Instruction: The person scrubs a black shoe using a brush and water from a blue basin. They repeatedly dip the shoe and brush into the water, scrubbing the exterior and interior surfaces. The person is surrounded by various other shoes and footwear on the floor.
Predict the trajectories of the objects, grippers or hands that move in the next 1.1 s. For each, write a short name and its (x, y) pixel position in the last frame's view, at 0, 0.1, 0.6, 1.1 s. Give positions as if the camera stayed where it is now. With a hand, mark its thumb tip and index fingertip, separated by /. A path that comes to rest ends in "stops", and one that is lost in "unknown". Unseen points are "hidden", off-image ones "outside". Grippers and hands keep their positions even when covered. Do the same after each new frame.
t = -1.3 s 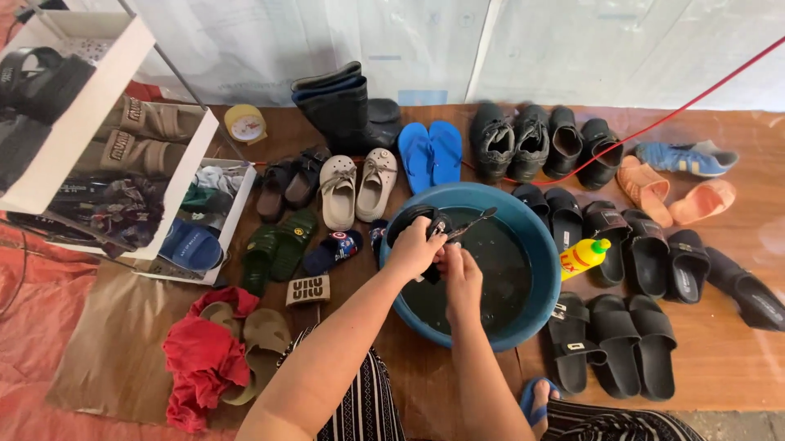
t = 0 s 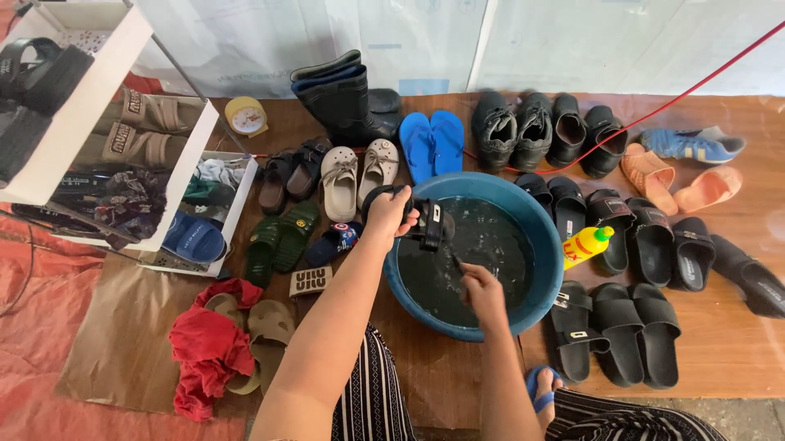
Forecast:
black slide sandal with buckle: (415, 219) (419, 227) (426, 228) (430, 233)
left hand: (407, 187)/(408, 202) (412, 191)/(413, 208) (417, 190)/(418, 207) (425, 193)/(426, 212)
right hand: (466, 279)/(461, 269) (453, 277)/(448, 265) (456, 271)/(455, 262) (447, 269)/(444, 260)

